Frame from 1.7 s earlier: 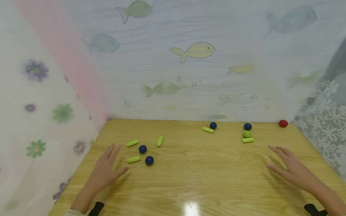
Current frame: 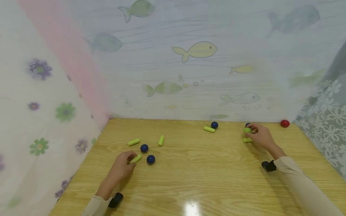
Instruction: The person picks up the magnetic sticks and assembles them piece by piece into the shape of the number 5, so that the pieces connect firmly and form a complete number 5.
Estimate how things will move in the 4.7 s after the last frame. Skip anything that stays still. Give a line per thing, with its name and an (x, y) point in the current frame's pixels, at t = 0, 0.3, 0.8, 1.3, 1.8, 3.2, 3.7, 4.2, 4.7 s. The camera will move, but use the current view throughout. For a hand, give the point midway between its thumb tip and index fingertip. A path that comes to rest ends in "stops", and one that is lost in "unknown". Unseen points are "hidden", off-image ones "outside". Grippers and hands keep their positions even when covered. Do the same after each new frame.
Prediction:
green magnetic ball: (248, 131) (245, 137) (235, 167) (228, 168) (224, 164) (220, 162) stops
lime-green magnetic stick: (136, 159) (135, 160) (134, 156) (153, 151) (178, 156) (210, 162) stops
left hand: (135, 160) (133, 160) (133, 156) (153, 153) (177, 157) (208, 161) (199, 159) (174, 158) (151, 156)
right hand: (243, 131) (241, 138) (231, 166) (225, 168) (221, 164) (217, 163) stops

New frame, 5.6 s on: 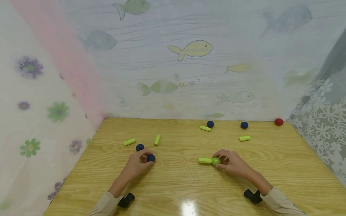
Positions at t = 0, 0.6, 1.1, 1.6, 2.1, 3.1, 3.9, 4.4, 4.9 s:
dark blue magnetic ball: (151, 158) (165, 160) (177, 158) (192, 160) stops
lime-green magnetic stick: (157, 140) (157, 140) (157, 140) (157, 140) (157, 140) (157, 139) (164, 143) (173, 155) (180, 165)
left hand: (152, 159) (165, 160) (179, 159) (193, 161) (194, 160) (159, 138) (164, 143) (171, 153) (178, 163)
right hand: (212, 162) (212, 162) (212, 162) (212, 162) (212, 162) (209, 161) (204, 161) stops

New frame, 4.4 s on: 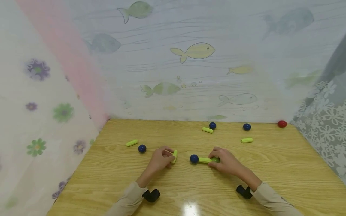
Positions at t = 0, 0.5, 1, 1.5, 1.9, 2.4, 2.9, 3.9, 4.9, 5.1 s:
lime-green magnetic stick: (175, 156) (182, 166) (189, 171) (193, 171) stops
left hand: (173, 154) (180, 164) (186, 169) (191, 169) (191, 169) (192, 169) (192, 169) (192, 158) (141, 147) (142, 147)

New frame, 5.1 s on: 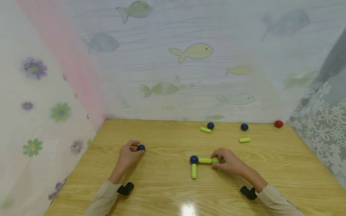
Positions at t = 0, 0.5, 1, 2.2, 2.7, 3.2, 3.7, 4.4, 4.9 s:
dark blue magnetic ball: (141, 148) (146, 151) (157, 158) (186, 180) (192, 180) (192, 180) (193, 180) (194, 180) (196, 181)
left hand: (140, 147) (147, 150) (157, 158) (186, 179) (192, 180) (193, 180) (194, 179) stops

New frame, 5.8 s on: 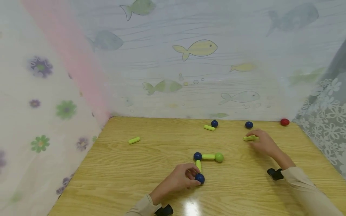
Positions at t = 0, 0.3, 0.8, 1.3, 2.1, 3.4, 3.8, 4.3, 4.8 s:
lime-green magnetic stick: (250, 138) (249, 139) (249, 147) (239, 164) (213, 178) (211, 180) stops
left hand: (198, 179) (199, 178) (198, 165) (200, 157) stops
right hand: (246, 140) (247, 140) (248, 147) (237, 164) (212, 178) (208, 181) (209, 179) (210, 179) (215, 171)

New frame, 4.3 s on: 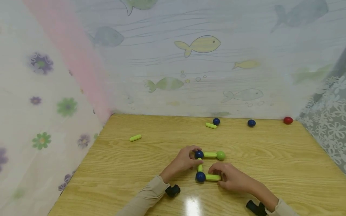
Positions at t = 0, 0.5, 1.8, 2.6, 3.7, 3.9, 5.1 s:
dark blue magnetic ball: (216, 121) (216, 121) (216, 121) (229, 127) (221, 168) (222, 173) (227, 179)
right hand: (212, 178) (217, 169) (215, 121) (225, 127) (217, 166) (219, 170) (216, 178)

